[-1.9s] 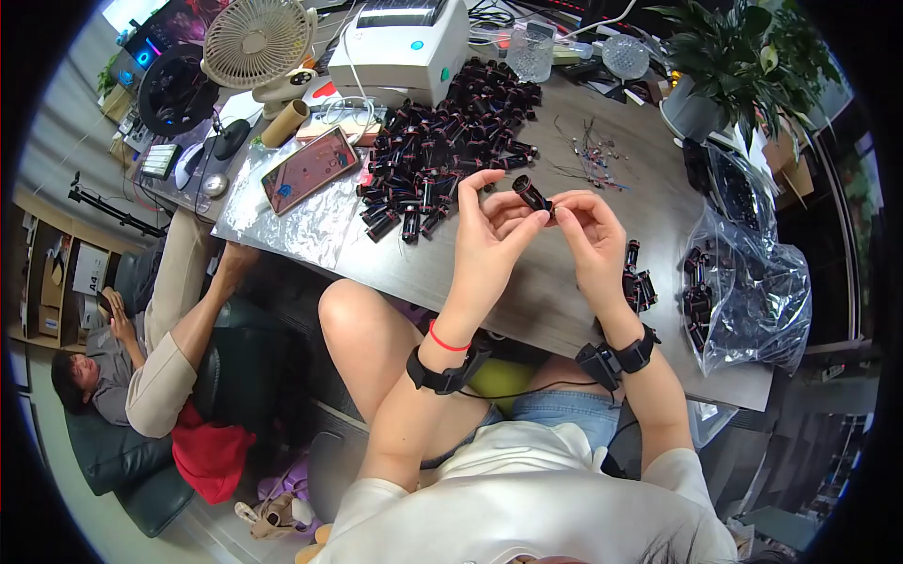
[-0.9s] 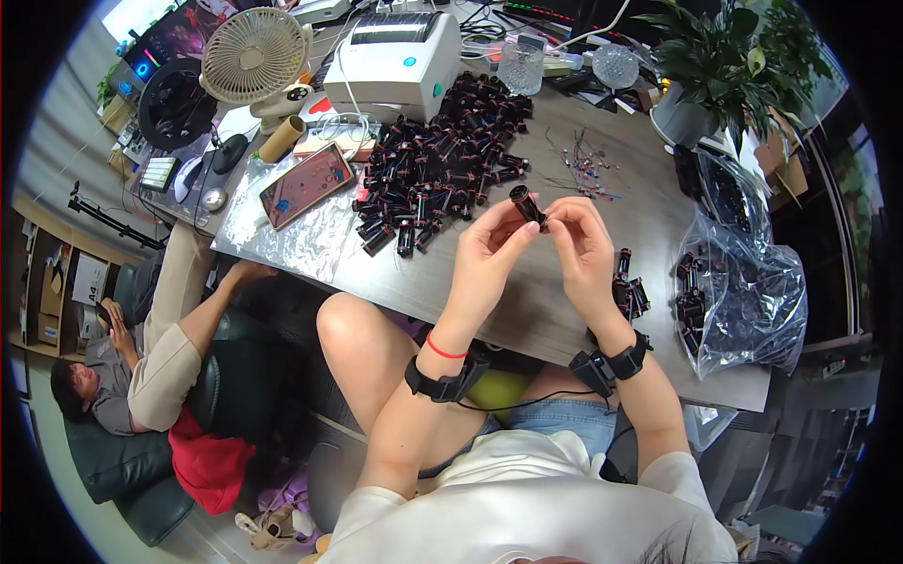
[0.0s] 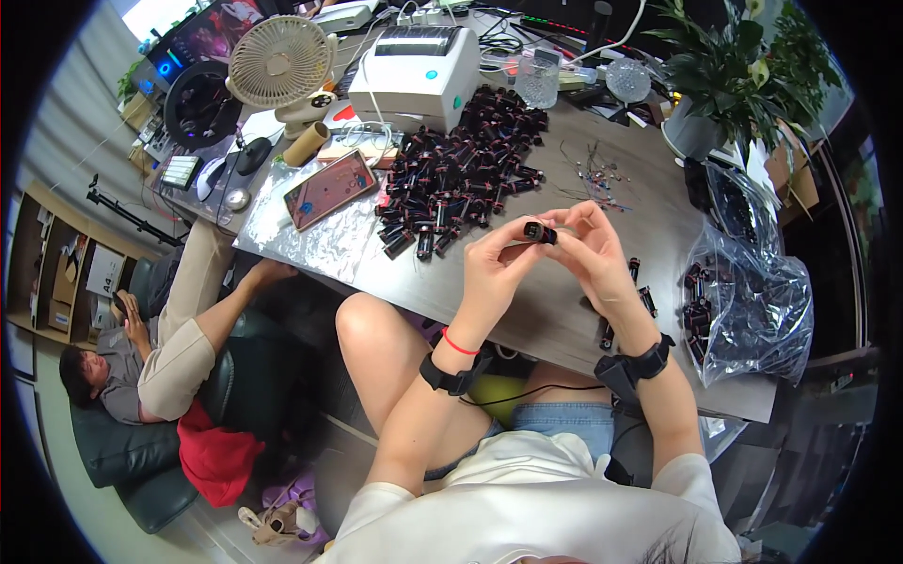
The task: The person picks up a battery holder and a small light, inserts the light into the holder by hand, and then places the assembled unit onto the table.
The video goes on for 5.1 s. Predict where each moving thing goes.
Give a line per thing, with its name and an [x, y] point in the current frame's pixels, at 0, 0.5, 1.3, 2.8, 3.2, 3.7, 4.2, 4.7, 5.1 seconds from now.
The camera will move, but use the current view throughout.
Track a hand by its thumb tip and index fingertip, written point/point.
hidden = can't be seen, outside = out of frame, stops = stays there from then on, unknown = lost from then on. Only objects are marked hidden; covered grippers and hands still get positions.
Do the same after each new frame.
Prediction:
black cylindrical battery holder with light: [540, 233] [519, 225] [531, 239] [536, 222] [543, 231] hidden hidden hidden hidden
black cylindrical battery holder: hidden hidden hidden hidden hidden [607, 281] [607, 281] [594, 261] [572, 227]
small LED light with thin wires: hidden hidden hidden hidden hidden hidden hidden [638, 182] [598, 220]
left hand: [539, 244]/[540, 223] [529, 234]/[515, 213] [539, 251]/[529, 231] [534, 238]/[531, 209] [534, 238]/[542, 212] [465, 176]/[469, 152] [595, 283]/[612, 265] [591, 273]/[586, 255] [578, 228]/[576, 214]
right hand: [563, 233]/[566, 219] [550, 221]/[537, 216] [554, 236]/[543, 231] [549, 221]/[541, 211] [552, 219]/[544, 216] [639, 179]/[633, 169] [624, 180]/[625, 173] [640, 183]/[644, 182] [605, 224]/[605, 222]

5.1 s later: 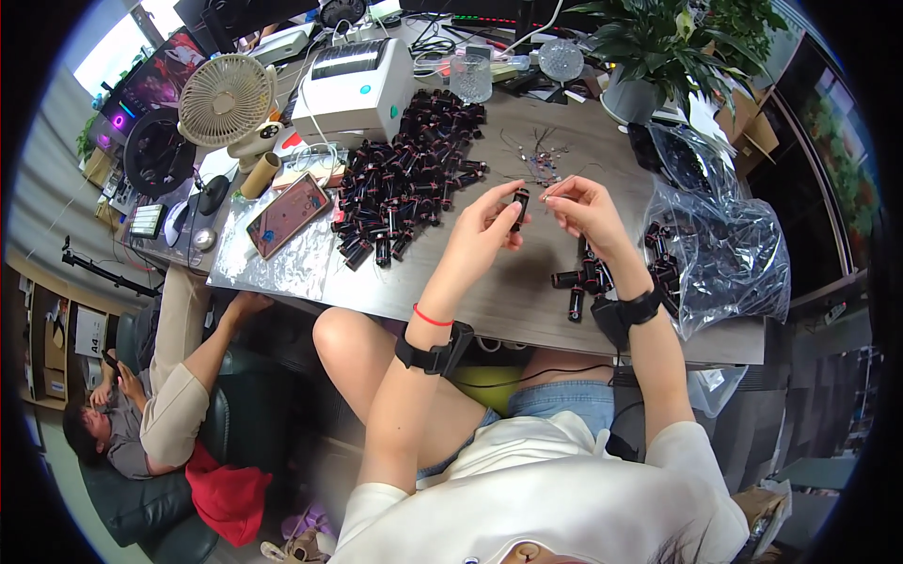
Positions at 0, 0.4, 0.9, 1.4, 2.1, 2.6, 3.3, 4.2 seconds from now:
black cylindrical battery holder: [518, 209] [504, 213] [501, 226] hidden hidden [505, 210] [519, 219] [521, 237]
small LED light with thin wires: [543, 197] [529, 228] [536, 222] [555, 181] [559, 184] [561, 189] [544, 208] [536, 212]
left hand: [522, 209]/[519, 196] [506, 219]/[493, 196] [514, 238]/[511, 221] [467, 198]/[466, 192] [466, 180]/[467, 180] [505, 222]/[498, 209] [535, 220]/[533, 215] [531, 234]/[531, 222]
right hand: [551, 200]/[550, 199] [537, 226]/[534, 220] [543, 217]/[541, 210] [558, 198]/[554, 194] [564, 194]/[562, 187] [563, 195]/[565, 188] [551, 215]/[548, 207] [537, 228]/[544, 199]

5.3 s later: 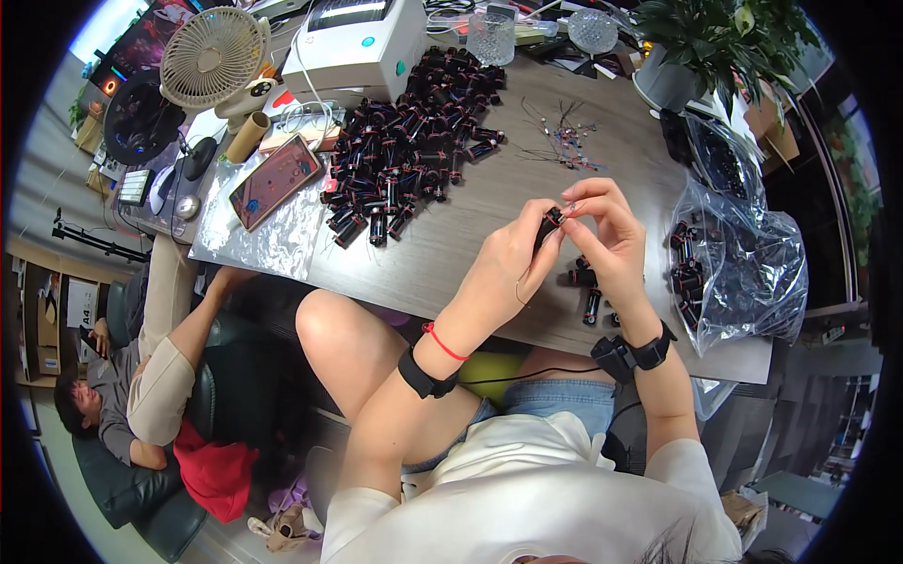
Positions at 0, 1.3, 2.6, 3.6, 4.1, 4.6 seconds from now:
small LED light with thin wires: [567, 207] [572, 219] [551, 205] [539, 223] [539, 224] [557, 218]
left hand: [553, 236]/[553, 211] [558, 240]/[555, 211] [557, 243]/[552, 241] [522, 197]/[538, 203] [528, 209]/[524, 209] [539, 226]/[542, 215]
right hand: [565, 225]/[567, 216] [566, 230]/[573, 226] [566, 239]/[566, 229] [549, 238]/[549, 227] [547, 233]/[550, 230] [558, 225]/[564, 214]

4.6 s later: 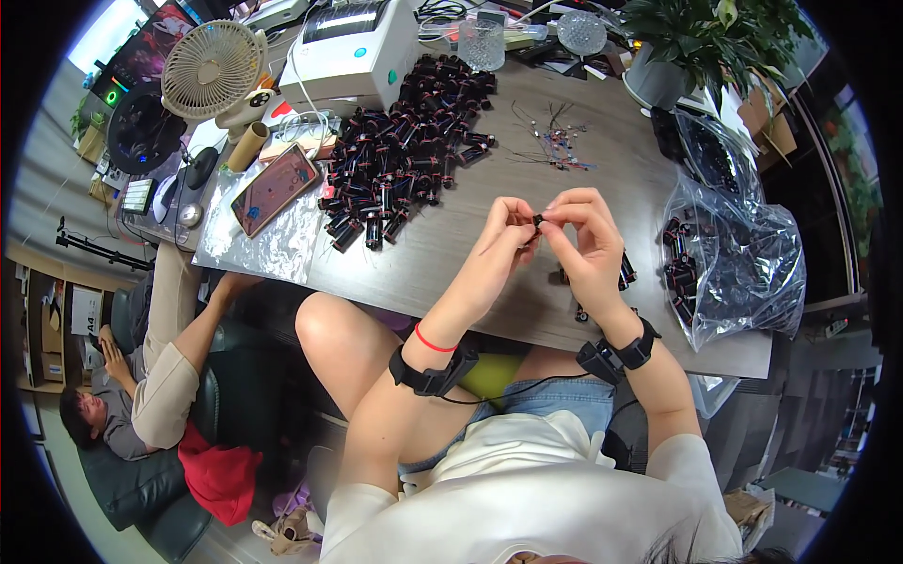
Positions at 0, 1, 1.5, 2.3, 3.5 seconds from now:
black cylindrical battery holder: [533, 227] [526, 216] [517, 211] [522, 214] [524, 205]
small LED light with thin wires: [543, 217] [547, 207] [537, 202] [535, 217] [545, 197]
right hand: [544, 224]/[549, 213] [556, 221]/[556, 214] [549, 222]/[549, 210] [535, 230]/[535, 205] [558, 239]/[554, 224]

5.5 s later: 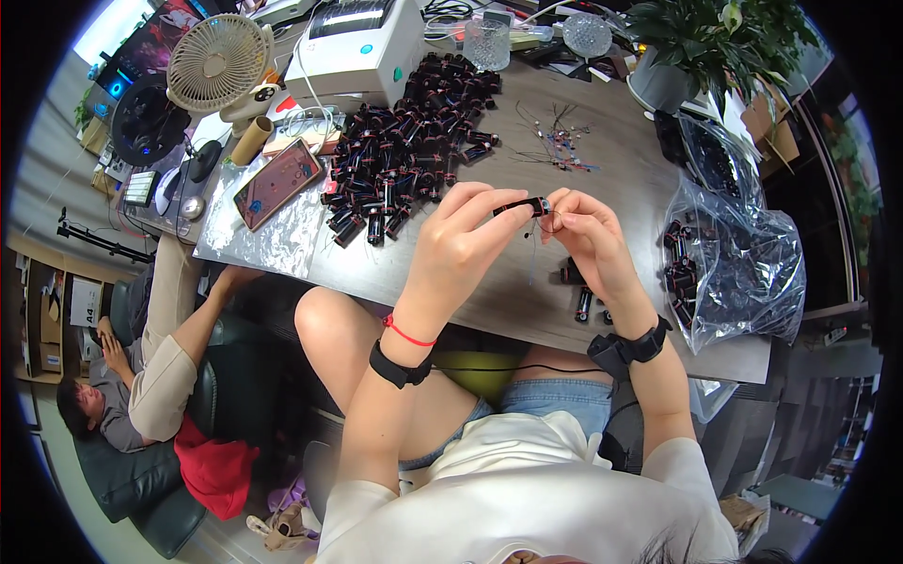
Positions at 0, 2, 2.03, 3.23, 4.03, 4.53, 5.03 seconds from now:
right hand: [568, 218]/[564, 229] [545, 225]/[551, 213] [544, 225]/[551, 212] [537, 222]/[544, 197] [542, 219]/[545, 205] [548, 230]/[554, 211] [570, 206]/[564, 192]

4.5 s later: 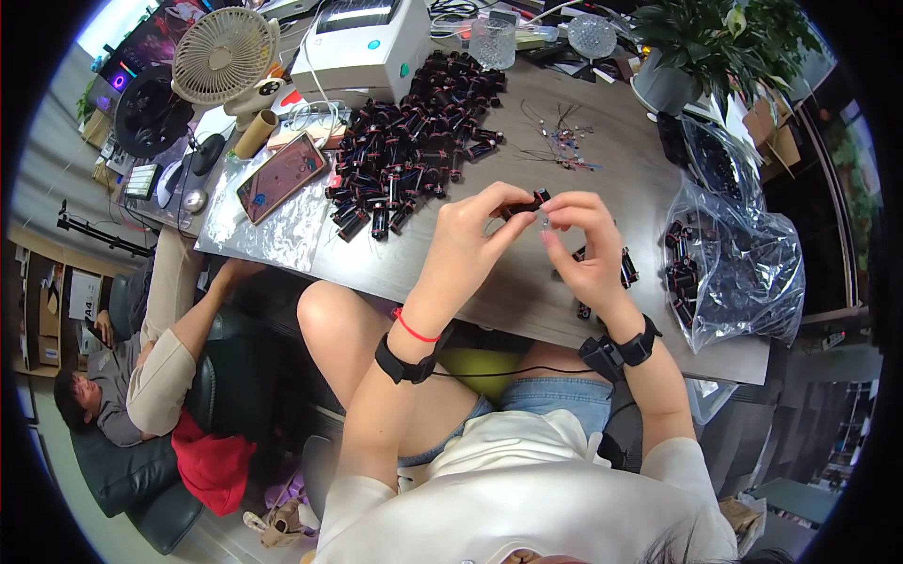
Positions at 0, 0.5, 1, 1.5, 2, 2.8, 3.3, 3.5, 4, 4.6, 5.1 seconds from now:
black cylindrical battery holder: [525, 204] [523, 205] [523, 203] [524, 206] [526, 209] [510, 213] [511, 219] [516, 222] [518, 219] [532, 196] [532, 193]
small LED light with thin wires: [546, 219] [558, 203] [542, 200] [541, 202] [544, 207] [529, 216] [526, 223] [531, 224] [543, 221] [551, 214] [546, 213]
left hand: [529, 217]/[526, 196] [523, 218]/[522, 204] [515, 221]/[519, 207] [516, 223]/[519, 211] [516, 224]/[519, 211] [505, 205]/[501, 205] [510, 208]/[500, 202] [511, 209]/[505, 200] [531, 233]/[517, 199] [540, 220]/[532, 201] [536, 217]/[533, 190]
right hand: [552, 227]/[559, 208] [574, 204]/[568, 189] [565, 209]/[556, 192] [559, 212]/[551, 195] [548, 218]/[542, 198] [539, 238]/[530, 229] [536, 237]/[530, 228] [539, 225]/[535, 221] [548, 219]/[546, 215] [559, 215]/[558, 210] [557, 214]/[555, 209]

